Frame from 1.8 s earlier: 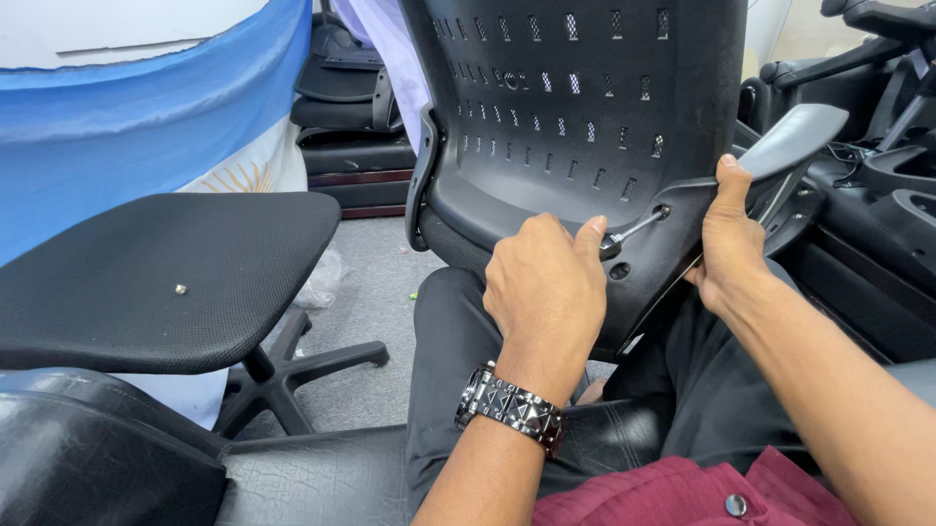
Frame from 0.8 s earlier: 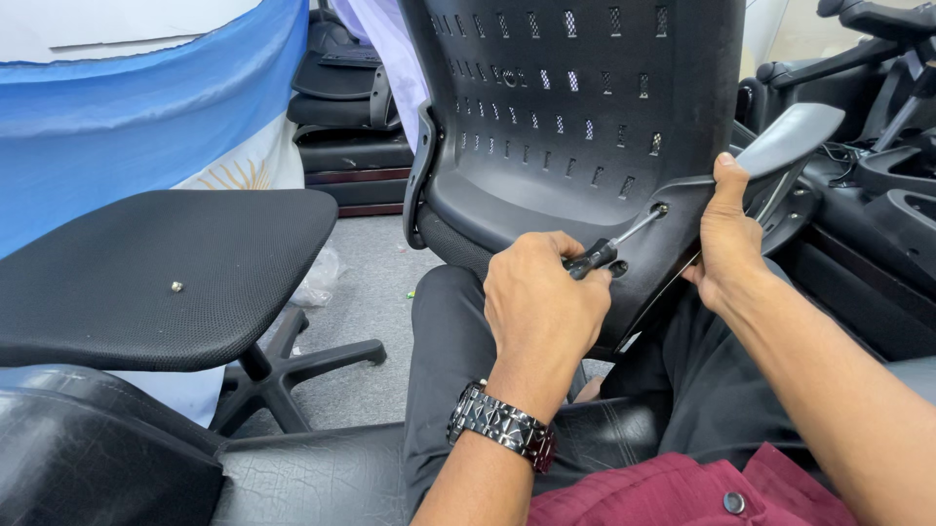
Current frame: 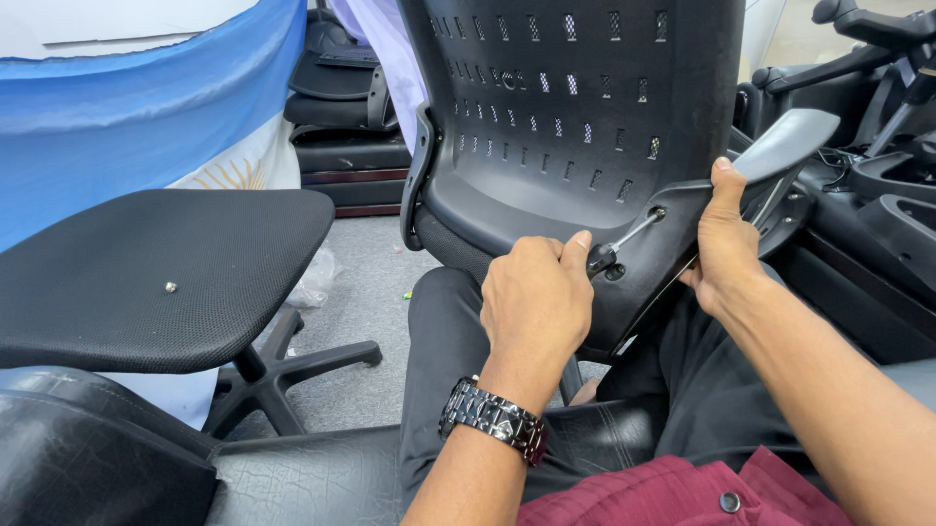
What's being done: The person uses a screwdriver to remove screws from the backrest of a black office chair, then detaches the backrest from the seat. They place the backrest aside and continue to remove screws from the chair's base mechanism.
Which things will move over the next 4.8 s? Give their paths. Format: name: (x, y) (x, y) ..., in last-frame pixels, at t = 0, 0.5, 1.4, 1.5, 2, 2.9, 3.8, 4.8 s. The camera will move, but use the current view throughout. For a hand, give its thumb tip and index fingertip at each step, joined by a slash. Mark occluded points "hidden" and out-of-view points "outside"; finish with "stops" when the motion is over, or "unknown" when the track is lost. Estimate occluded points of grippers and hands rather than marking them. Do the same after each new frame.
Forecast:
black-handled screwdriver: (604, 256) (601, 264) (600, 261) (601, 261) (596, 261) (590, 260) (577, 207) (893, 397)
small metal screw: (658, 213) (654, 213) (654, 213) (654, 213) (654, 212) (645, 218) (665, 210) outside
left hand: (589, 234)/(573, 272) (573, 244)/(566, 293) (588, 247)/(571, 290) (588, 246)/(569, 284) (580, 248)/(565, 291) (574, 249)/(559, 295) (569, 203)/(553, 244) (892, 384)/(824, 413)
right hand: (725, 158)/(677, 201) (722, 157)/(675, 201) (722, 157)/(674, 201) (722, 158)/(673, 202) (721, 153)/(673, 198) (648, 224)/(655, 210) (679, 199)/(676, 199) outside

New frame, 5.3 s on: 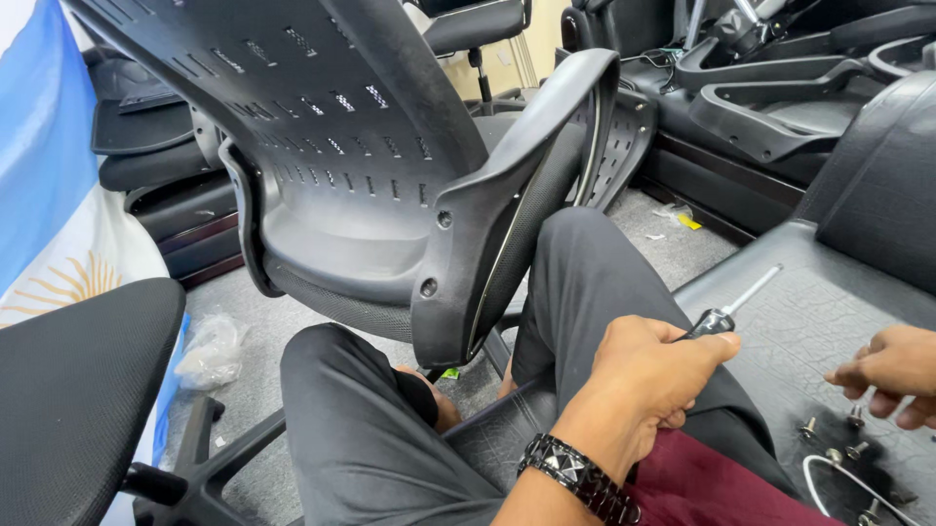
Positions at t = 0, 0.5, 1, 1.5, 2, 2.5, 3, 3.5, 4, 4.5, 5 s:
black-handled screwdriver: (717, 320) (681, 308) (671, 299) (591, 225) (380, 238) (389, 280) (415, 340) (443, 321) (457, 323) (450, 315) (452, 298)
black office chair with perforated backrest: (389, 180) (389, 180) (389, 180) (389, 180) (364, 173) (370, 165) (378, 152) (380, 157) (385, 155) (385, 148) (392, 148)
left hand: (734, 342)/(709, 369) (699, 328)/(676, 355) (691, 321)/(673, 346) (630, 258)/(621, 295) (435, 253)/(456, 291) (407, 283)/(450, 329) (413, 357)/(444, 384) (444, 331)/(459, 345) (449, 325)/(456, 334) (445, 322)/(466, 346) (459, 328)/(470, 341)
right hand: (829, 382)/(862, 391) (835, 434)/(832, 421) (839, 387)/(879, 389) (617, 253)/(613, 259) (469, 255)/(530, 217) (478, 214)/(478, 225) (489, 187)/(502, 199) (493, 184)/(493, 206) (497, 182)/(497, 204) (498, 177)/(497, 198) (503, 175)/(502, 195)

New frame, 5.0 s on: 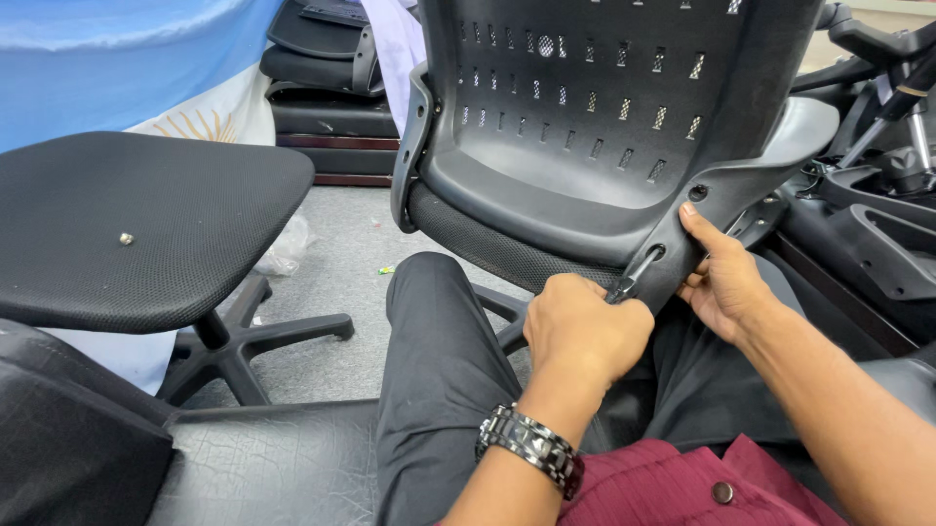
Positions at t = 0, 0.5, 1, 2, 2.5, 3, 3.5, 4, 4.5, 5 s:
black-handled screwdriver: (623, 286) (628, 285) (626, 293) (620, 285) (619, 283) (623, 284) (620, 275) (623, 271) (632, 274) (638, 269)
left hand: (619, 314)/(617, 330) (628, 299)/(615, 324) (626, 293)/(614, 314) (614, 289)/(620, 319) (613, 312)/(594, 299) (615, 318)/(594, 292) (622, 299)/(601, 292) (630, 286)/(611, 300) (620, 272)/(623, 296) (627, 269)/(633, 306)
right hand: (689, 208)/(665, 226) (687, 205)/(666, 225) (662, 227)/(664, 232) (693, 103)/(738, 112) (696, 105)/(723, 104) (704, 112)/(701, 87) (716, 109)/(724, 106) (715, 107)/(729, 114) (724, 112)/(728, 123) (699, 91)/(716, 72)

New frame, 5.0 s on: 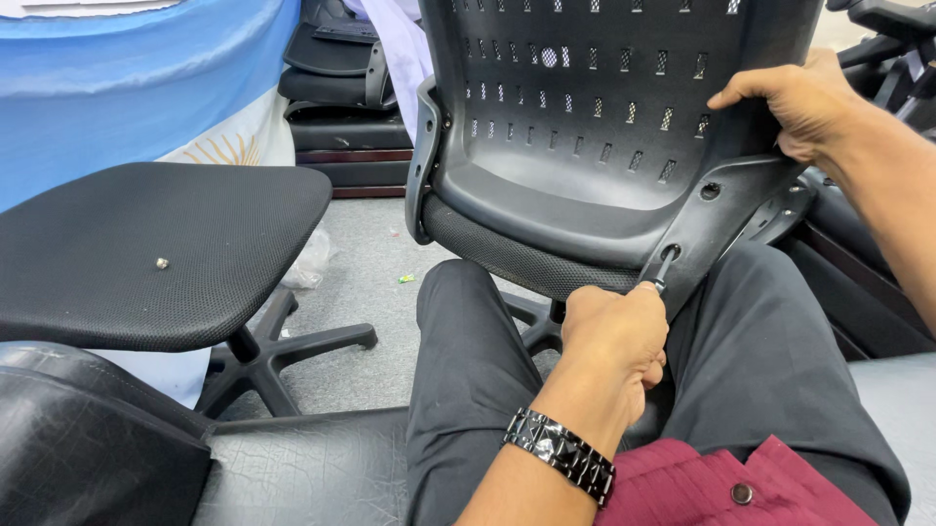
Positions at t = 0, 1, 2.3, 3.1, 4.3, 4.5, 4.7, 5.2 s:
black-handled screwdriver: (657, 286) (652, 293) (644, 298) (631, 296) (648, 289) (644, 289) (647, 297) (640, 287)
left hand: (646, 286)/(653, 326) (665, 309)/(645, 327) (638, 315)/(625, 319) (629, 327)/(616, 337) (654, 298)/(630, 313) (635, 279)/(636, 302) (664, 319)/(652, 326) (646, 307)/(617, 294)
right hand: (718, 98)/(736, 77) (732, 99)/(725, 86) (728, 103)/(719, 96) (730, 101)/(730, 105) (722, 103)/(713, 86) (724, 104)/(714, 87) (728, 105)/(721, 92) (735, 106)/(735, 107)

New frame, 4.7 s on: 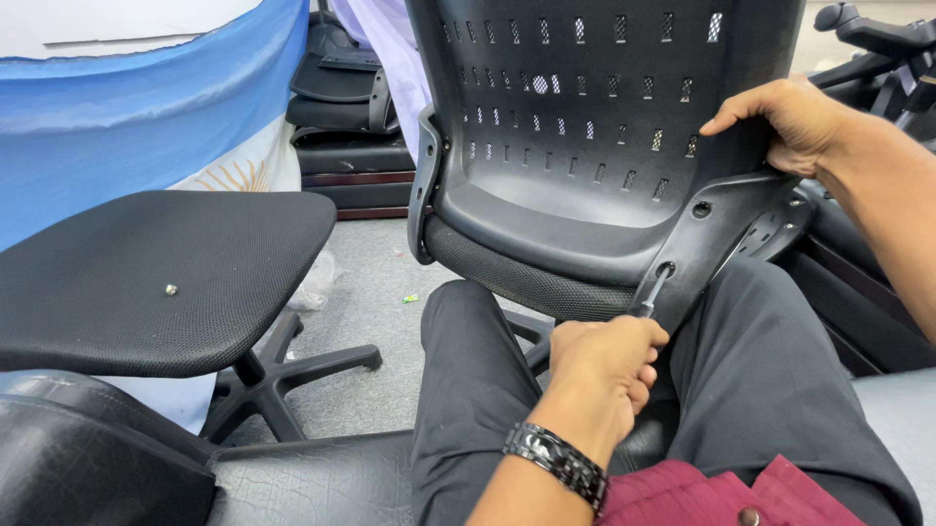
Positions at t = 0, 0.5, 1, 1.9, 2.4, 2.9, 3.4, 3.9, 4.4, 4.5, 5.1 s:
black office chair with perforated backrest: (600, 165) (600, 164) (602, 162) (601, 161) (595, 156) (592, 170) (599, 181) stops
left hand: (661, 333)/(649, 340) (641, 321)/(613, 309) (618, 301)/(623, 322) (646, 342)/(660, 354) (635, 302)/(654, 316) (651, 317)/(645, 329) (644, 330)/(630, 335) (636, 325)/(624, 328) (642, 331)/(631, 341) stops
right hand: (716, 122)/(710, 110) (724, 123)/(724, 124) (721, 122)/(715, 113) (723, 120)/(720, 118) (708, 118)/(698, 95) (712, 124)/(722, 124) (718, 135)/(726, 132) (715, 142)/(712, 129) (728, 140)/(736, 141) (732, 141)/(744, 139) (720, 144)/(726, 136)

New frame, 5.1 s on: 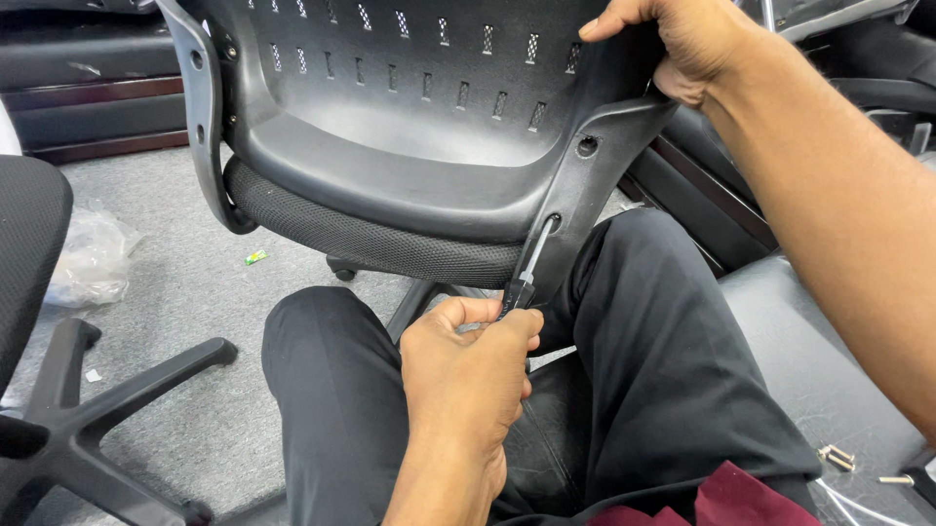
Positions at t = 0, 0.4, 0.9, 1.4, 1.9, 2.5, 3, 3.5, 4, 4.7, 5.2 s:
black-handled screwdriver: (519, 291) (495, 292) (514, 291) (510, 288) (509, 292) (507, 284) (493, 286) (485, 288) (482, 294) (475, 284) (484, 287)
black office chair with perforated backrest: (453, 98) (447, 93) (457, 90) (447, 86) (447, 91) (440, 87) (436, 90) (435, 89) (449, 83) (441, 79) (438, 83)
left hand: (533, 308)/(520, 314) (500, 318)/(481, 305) (517, 313)/(512, 326) (499, 291)/(516, 351) (524, 308)/(503, 312) (493, 284)/(505, 307) (486, 280)/(510, 327) (501, 299)/(500, 345) (494, 327)/(479, 333) (493, 303)/(462, 322) (457, 283)/(481, 327)
right hand: (597, 31)/(602, 19) (591, 28)/(596, 24) (593, 25)/(598, 12) (586, 11)/(589, 18) (579, 28)/(585, 21) (573, 21)/(578, 14) (581, 33)/(576, 23) (588, 42)/(574, 33) (558, 53)/(536, 38) (567, 6)/(580, 20) (566, 7)/(595, 28)

